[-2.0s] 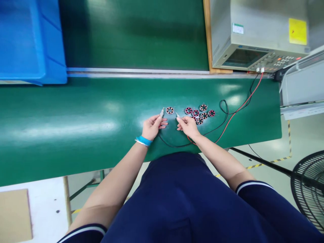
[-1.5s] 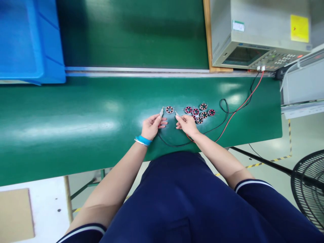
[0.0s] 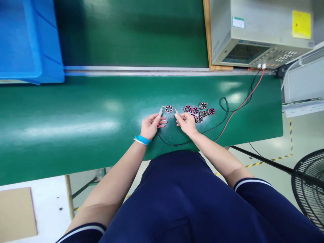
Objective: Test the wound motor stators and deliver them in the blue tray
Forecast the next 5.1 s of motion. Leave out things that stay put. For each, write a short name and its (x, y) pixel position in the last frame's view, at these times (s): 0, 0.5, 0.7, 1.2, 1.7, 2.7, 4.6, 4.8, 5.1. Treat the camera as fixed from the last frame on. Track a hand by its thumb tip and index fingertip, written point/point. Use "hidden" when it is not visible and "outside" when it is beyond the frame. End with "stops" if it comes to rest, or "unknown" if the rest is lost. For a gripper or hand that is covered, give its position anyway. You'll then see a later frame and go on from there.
test clip with black lead: (161, 111) (161, 111) (161, 111) (161, 111) (161, 111) (161, 111) (281, 17) (276, 5) (276, 5)
test clip with red lead: (177, 112) (176, 112) (176, 112) (177, 109) (176, 109) (176, 114) outside (312, 12) (285, 9)
left hand: (162, 116)/(162, 115) (162, 115)/(163, 115) (162, 116)/(162, 115) (162, 116)/(162, 115) (162, 116)/(162, 115) (161, 116)/(162, 115) outside outside (193, 110)/(180, 109)
right hand: (175, 114)/(178, 119) (173, 113)/(177, 118) (173, 112)/(177, 118) (175, 110)/(177, 115) (173, 109)/(176, 116) (173, 115)/(178, 119) (323, 20)/outside (304, 22)/(311, 23) (295, 24)/(302, 10)

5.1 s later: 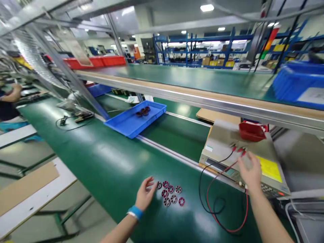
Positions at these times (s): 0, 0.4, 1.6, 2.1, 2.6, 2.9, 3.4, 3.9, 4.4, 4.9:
handful of small wound stators: (165, 188) (165, 188) (165, 188) (151, 206) (150, 206) (133, 189) (109, 167) (100, 158) (96, 141) (105, 129)
handful of small wound stators: (176, 196) (176, 196) (176, 196) (159, 211) (161, 202) (160, 202) (141, 192) (136, 171) (121, 157) (112, 158)
left hand: (159, 183)/(154, 178) (162, 210)/(154, 180) (139, 219)/(148, 184) (151, 210)/(158, 199) (153, 206)/(158, 201) (141, 177)/(141, 181) (113, 161)/(114, 167) (103, 153)/(105, 157) (100, 138)/(101, 142) (109, 125)/(109, 130)
right hand: (236, 161)/(242, 155) (178, 225)/(188, 196) (161, 220)/(179, 202) (154, 218)/(160, 202) (156, 208)/(159, 203) (161, 188)/(159, 193) (147, 185)/(139, 181) (141, 166)/(132, 164) (127, 151)/(118, 149) (118, 153)/(111, 150)

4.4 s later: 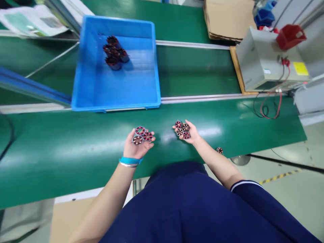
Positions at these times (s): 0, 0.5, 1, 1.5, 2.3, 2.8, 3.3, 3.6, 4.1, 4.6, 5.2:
handful of small wound stators: (142, 135) (132, 113) (130, 87) (135, 98) stops
handful of small wound stators: (182, 130) (175, 137) (145, 87) (152, 99) (152, 99) (152, 99) (152, 99) (152, 99) (152, 99) (152, 99) (146, 99)
small wound stator: (219, 151) (219, 151) (219, 151) (208, 147) (188, 140) (147, 149) (145, 139) (107, 97) (128, 103) (133, 100) hidden
left hand: (136, 129)/(147, 132) (127, 104)/(139, 111) (135, 86)/(131, 89) (118, 90)/(109, 84) (138, 140)/(128, 133) (149, 148)/(151, 147) (146, 139)/(147, 138) (111, 98)/(113, 97) (132, 107)/(128, 93) (139, 107)/(131, 95) (141, 106)/(135, 92)
right hand: (185, 121)/(177, 124) (177, 128)/(170, 130) (140, 83)/(145, 87) (169, 106)/(171, 99) (185, 141)/(187, 136) (146, 154)/(143, 143) (159, 136)/(159, 142) (172, 131)/(172, 133) (172, 135)/(172, 135) (157, 111)/(156, 107) (151, 101)/(144, 91)

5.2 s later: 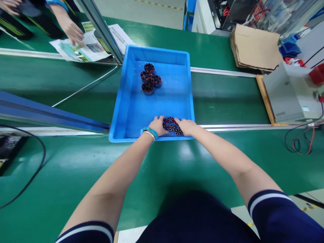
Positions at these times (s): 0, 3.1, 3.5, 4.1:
large blue tray: (154, 95) (154, 95) (154, 95) (162, 102)
left hand: (169, 134)/(164, 118) (182, 196)/(178, 188) (180, 189)/(177, 180) (133, 134)/(117, 128)

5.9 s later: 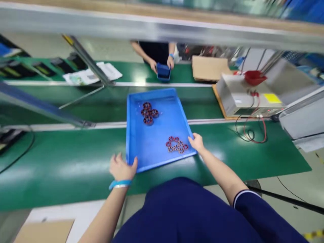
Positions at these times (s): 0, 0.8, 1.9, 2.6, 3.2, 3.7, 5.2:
handful of small wound stators: (171, 143) (174, 150) (165, 146) (165, 146) hidden hidden hidden
handful of small wound stators: (181, 146) (180, 149) (168, 138) stops
large blue tray: (158, 130) (149, 115) stops
small blue bin of black sleeves: (163, 72) (163, 72) (163, 108) (169, 117) stops
left hand: (135, 159)/(122, 157) (178, 155)/(178, 139) (162, 148)/(155, 134) (161, 152)/(162, 150) (159, 149)/(157, 144) stops
right hand: (189, 139)/(190, 140) (182, 155)/(178, 141) (164, 122)/(167, 122) (170, 119)/(167, 119) (163, 145)/(163, 144) (164, 147)/(163, 145) (164, 147)/(163, 146)

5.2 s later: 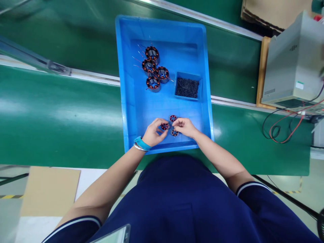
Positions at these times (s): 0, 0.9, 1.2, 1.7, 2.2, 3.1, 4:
small blue bin of black sleeves: (187, 86) (187, 86) (187, 86) (187, 86) (187, 86) (188, 87) (188, 103)
small wound stator: (165, 126) (165, 126) (166, 127) (166, 128) (167, 129) (166, 120) (151, 127)
small wound stator: hidden hidden hidden hidden hidden (175, 132) (167, 125)
left hand: (168, 131)/(169, 123) (168, 131)/(169, 124) (170, 132)/(169, 125) (170, 132)/(170, 124) (170, 132)/(171, 126) (169, 123)/(168, 118) (172, 126)/(171, 123)
right hand: (175, 129)/(173, 126) (173, 127)/(173, 125) (172, 127)/(173, 125) (174, 128)/(171, 128) (173, 129)/(169, 129) (187, 90)/(187, 90) (179, 112)/(174, 112)

